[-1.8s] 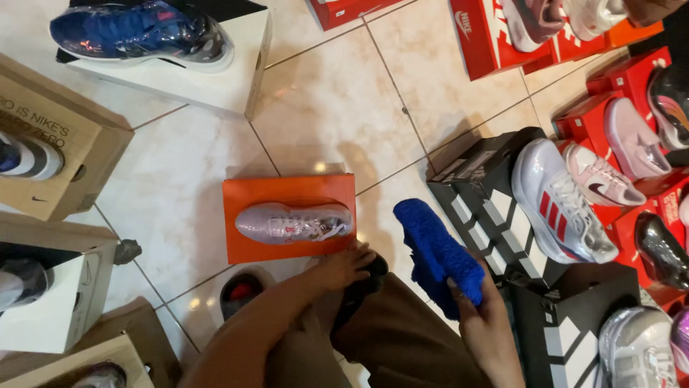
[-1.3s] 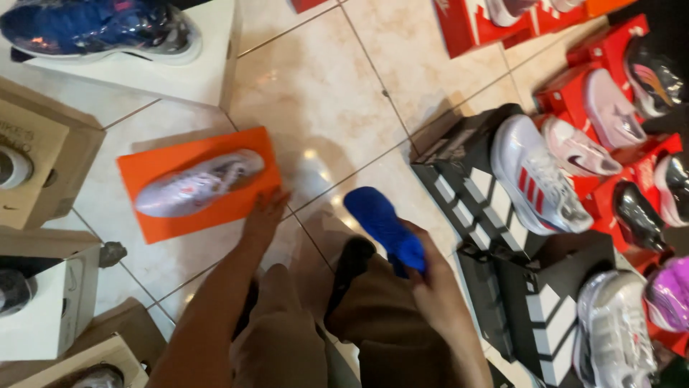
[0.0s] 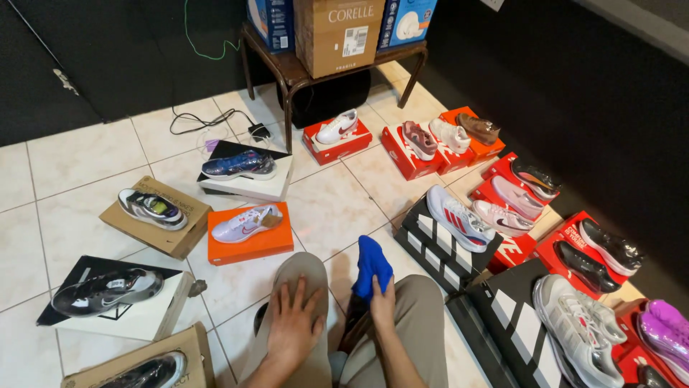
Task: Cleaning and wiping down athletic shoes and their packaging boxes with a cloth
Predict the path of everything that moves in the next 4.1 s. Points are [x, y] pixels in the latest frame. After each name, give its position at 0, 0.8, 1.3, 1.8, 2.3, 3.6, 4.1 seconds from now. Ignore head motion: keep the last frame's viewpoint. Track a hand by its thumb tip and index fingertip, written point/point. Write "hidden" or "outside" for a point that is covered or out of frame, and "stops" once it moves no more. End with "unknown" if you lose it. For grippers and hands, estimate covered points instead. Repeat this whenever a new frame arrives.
blue cloth: [371, 267] [361, 327] [347, 312] [350, 303] [360, 312] [437, 180] [427, 202]
left hand: [323, 319]/[316, 289] [339, 316]/[337, 298] [329, 334]/[345, 327] [343, 330]/[329, 294] outside/[390, 353] unknown
right hand: [375, 280]/[380, 269] [392, 330]/[389, 309] [332, 364]/[347, 312] [375, 333]/[372, 296] [392, 322]/[385, 321] [431, 197]/[432, 174] [424, 221]/[423, 196]

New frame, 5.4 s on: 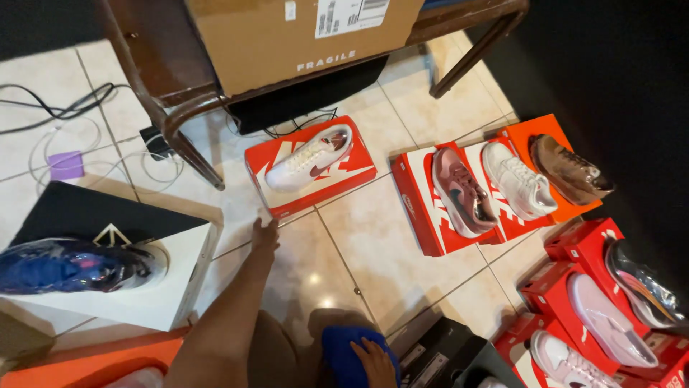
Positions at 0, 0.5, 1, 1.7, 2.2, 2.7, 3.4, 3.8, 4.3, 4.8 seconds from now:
blue cloth: [353, 354] [357, 358] [356, 356] [382, 333] outside [309, 311] [315, 212] [304, 282] [400, 244] [349, 258]
white sneaker with dark red swoosh: [309, 158] [309, 158] [313, 149] [324, 303] [277, 372] outside outside outside outside outside
red Nike shoe box: [311, 168] [311, 168] [311, 168] [311, 168] [311, 168] [311, 168] [318, 155] [311, 220] [301, 284] [301, 284]
left hand: [276, 218]/[264, 217] [279, 213]/[267, 200] [308, 175]/[291, 139] [306, 349]/[288, 285] outside outside outside outside outside outside
right hand: [358, 361]/[354, 341] [365, 364]/[361, 346] [365, 363]/[360, 346] [351, 383]/[363, 351] outside [321, 331]/[316, 323] [321, 182]/[319, 191] [325, 250]/[311, 261] [384, 249]/[400, 243] [347, 279]/[340, 258]

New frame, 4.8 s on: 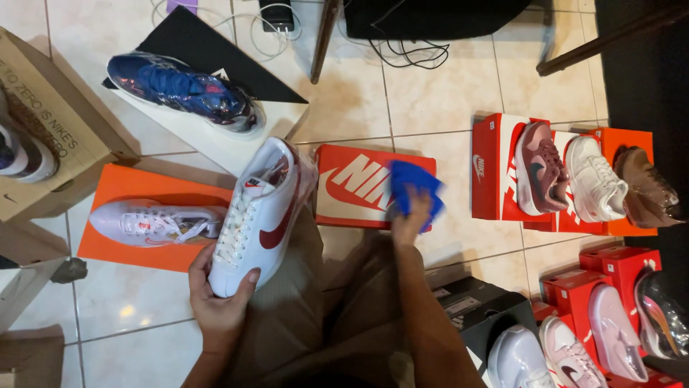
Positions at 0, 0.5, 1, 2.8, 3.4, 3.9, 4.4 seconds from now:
blue cloth: [413, 191] [372, 190] [352, 221] [444, 186] [600, 210] [562, 172] [530, 182]
white sneaker with dark red swoosh: [256, 218] [264, 216] [286, 206] [397, 137] [388, 89] [389, 95] [389, 95]
red Nike shoe box: [371, 188] [371, 188] [371, 188] [385, 145] [376, 99] [374, 104] [374, 104]
dusty pink sneaker with dark swoosh: [540, 168] [540, 168] [540, 168] [540, 168] [540, 168] [542, 154] [504, 169]
red Nike shoe box: [509, 168] [509, 168] [509, 168] [509, 168] [509, 168] [513, 161] [490, 189]
left hand: [255, 276]/[215, 246] [261, 273]/[223, 242] [285, 259]/[250, 230] [351, 168]/[338, 169] [341, 111]/[334, 120] [478, 149]/[470, 126] [443, 185]/[431, 169]
right hand: [402, 210]/[407, 187] [379, 216]/[367, 195] [371, 225]/[370, 213] [453, 196]/[458, 197] [584, 215]/[610, 214] [535, 181]/[569, 162] [514, 200]/[533, 169]

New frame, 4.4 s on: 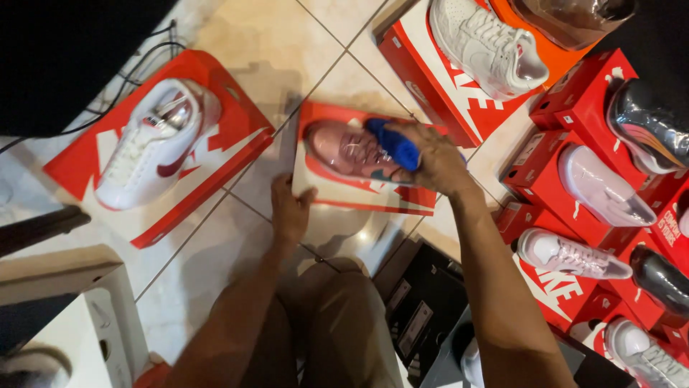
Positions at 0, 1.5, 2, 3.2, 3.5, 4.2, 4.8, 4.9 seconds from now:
blue cloth: [396, 145] [402, 215] [375, 231] outside outside outside outside outside
dusty pink sneaker with dark swoosh: [355, 151] [203, 309] [227, 301] [341, 336] [340, 347] [340, 355] stops
red Nike shoe box: [366, 161] [330, 218] stops
left hand: [316, 188]/[292, 175] [219, 383]/[187, 371] [229, 372]/[192, 360] outside/[274, 385] outside outside outside outside
right hand: [393, 182]/[390, 123] [380, 225]/[406, 208] [348, 256]/[361, 237] outside outside outside outside outside

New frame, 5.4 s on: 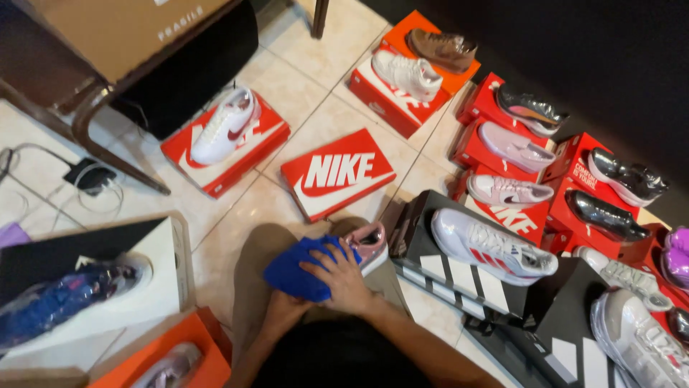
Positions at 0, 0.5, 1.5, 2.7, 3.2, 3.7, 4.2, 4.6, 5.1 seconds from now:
blue cloth: [305, 268] [402, 171] [389, 154] [374, 212] [352, 205] [357, 164] [355, 114] [352, 85] [353, 75]
dusty pink sneaker with dark swoosh: [358, 250] [328, 254] [278, 230] [347, 167] [345, 172] [341, 138] [330, 103] [325, 74] [327, 60]
red Nike shoe box: [338, 175] [338, 175] [338, 175] [338, 175] [346, 165] [346, 140] [331, 104] [327, 78] [329, 69]
left hand: [319, 290]/[312, 278] [319, 288]/[290, 263] [273, 259]/[251, 259] [340, 182]/[318, 160] [315, 212]/[300, 200] [283, 217]/[275, 208] [281, 228]/[275, 219] [281, 232]/[276, 224] [280, 235]/[275, 227]
right hand: [310, 288]/[303, 260] [391, 197]/[400, 182] [373, 163]/[385, 145] [384, 199]/[390, 211] [359, 189]/[366, 196] [356, 155]/[377, 147] [351, 110]/[359, 95] [349, 77]/[359, 69] [349, 73]/[362, 59]

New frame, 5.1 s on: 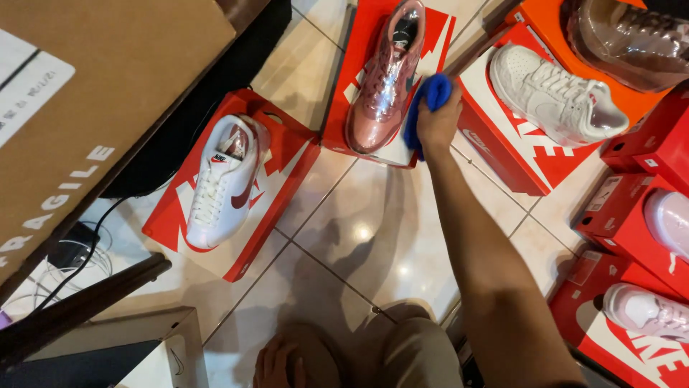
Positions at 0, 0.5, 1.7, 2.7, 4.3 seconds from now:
blue cloth: [427, 110] [419, 145] [482, 378] outside outside
white sneaker with dark red swoosh: [224, 181] [224, 190] [213, 105] stops
red Nike shoe box: [231, 186] [230, 193] [236, 123] stops
dusty pink sneaker with dark swoosh: [385, 78] [396, 59] stops
red Nike shoe box: [388, 81] [393, 62] stops
black Adidas shoe box with white stripes: outside outside outside outside [607, 365]
left hand: [302, 361]/[295, 347] [228, 269]/[237, 265] [309, 362]/[298, 335] [450, 370]/[450, 342] [560, 360]/[558, 323]
right hand: [422, 107]/[449, 82] [413, 142]/[437, 123] outside/[501, 366] outside outside

